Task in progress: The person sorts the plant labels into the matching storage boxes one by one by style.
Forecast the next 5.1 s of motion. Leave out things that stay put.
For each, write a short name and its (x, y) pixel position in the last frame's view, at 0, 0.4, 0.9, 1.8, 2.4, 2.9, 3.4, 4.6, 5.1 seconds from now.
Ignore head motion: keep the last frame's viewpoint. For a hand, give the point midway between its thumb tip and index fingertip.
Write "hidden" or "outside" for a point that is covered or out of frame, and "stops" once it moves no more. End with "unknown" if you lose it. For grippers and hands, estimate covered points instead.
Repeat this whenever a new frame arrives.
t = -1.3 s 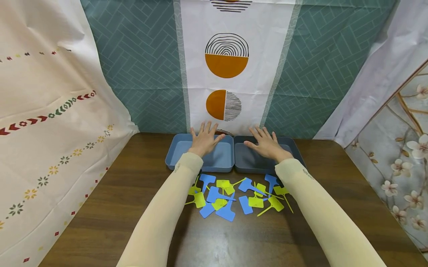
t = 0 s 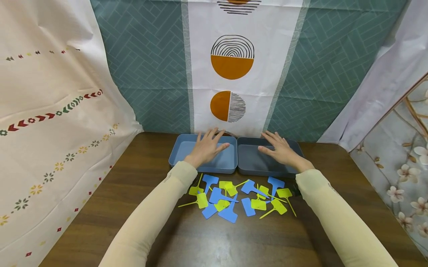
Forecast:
left hand: (224, 138) (221, 140) (220, 147) (223, 160) (222, 171) (223, 179) (224, 188) (222, 196) (224, 196)

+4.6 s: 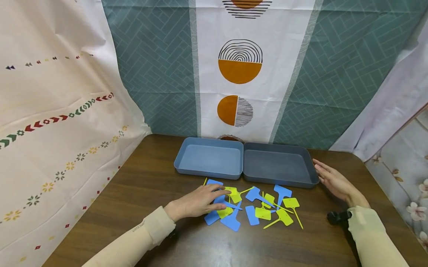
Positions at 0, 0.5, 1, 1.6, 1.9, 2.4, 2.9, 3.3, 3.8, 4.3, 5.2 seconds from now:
blue T-shaped plant label: (223, 202) (223, 202) (223, 202) (222, 202) (223, 202) (222, 202) (222, 201) (221, 200) (222, 198) (219, 189) (211, 161)
left hand: (226, 202) (227, 202) (226, 202) (223, 204) (223, 204) (222, 205) (222, 204) (222, 201) (222, 195) (217, 184) (210, 156)

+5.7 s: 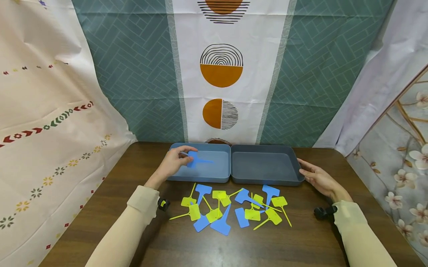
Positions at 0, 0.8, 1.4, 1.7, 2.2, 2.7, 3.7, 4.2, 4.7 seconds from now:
blue T-shaped plant label: (195, 159) (190, 149) (187, 149) (187, 150) (187, 151) (188, 153) (188, 162) stops
left hand: (192, 155) (188, 144) (185, 144) (185, 144) (185, 144) (186, 147) (189, 142) (193, 142) (200, 149)

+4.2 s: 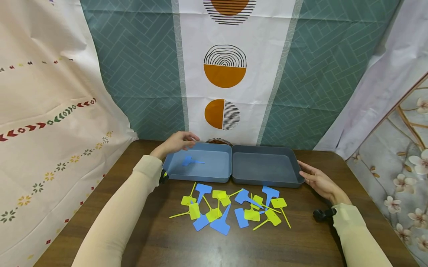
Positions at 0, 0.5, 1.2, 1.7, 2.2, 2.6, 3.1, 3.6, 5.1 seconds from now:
yellow-green plant label: (194, 211) (194, 211) (194, 211) (194, 211) (194, 211) (194, 211) (195, 211) (196, 211) (211, 182)
left hand: (194, 142) (202, 149) (213, 168) (208, 180) (202, 194) (199, 206) (195, 214) (196, 214) (214, 180)

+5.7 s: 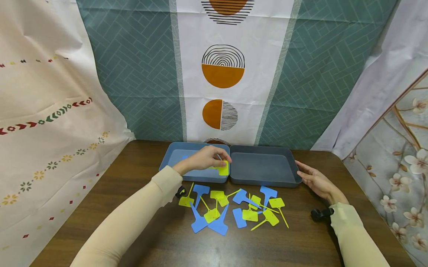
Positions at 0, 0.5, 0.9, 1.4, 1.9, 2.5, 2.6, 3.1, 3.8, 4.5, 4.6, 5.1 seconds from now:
yellow-green plant label: (223, 168) (233, 164) (240, 160) (250, 157) (255, 160) (254, 160) (252, 168) stops
left hand: (227, 164) (237, 160) (244, 156) (254, 154) (260, 156) (259, 156) (258, 155) (256, 154) (248, 154) (237, 160) (235, 161) (226, 166)

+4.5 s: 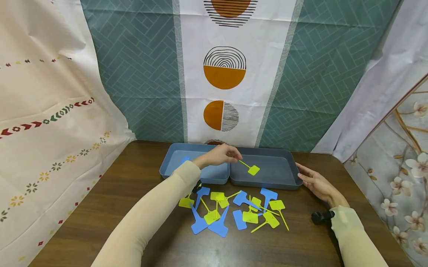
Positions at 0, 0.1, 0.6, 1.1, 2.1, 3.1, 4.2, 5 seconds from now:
blue T-shaped plant label: (199, 225) (199, 225) (199, 225) (199, 225) (199, 225) (200, 223) (198, 218) (197, 215)
left hand: (238, 161) (236, 162) (227, 167) (217, 181) (202, 208) (200, 224) (199, 223) (201, 216)

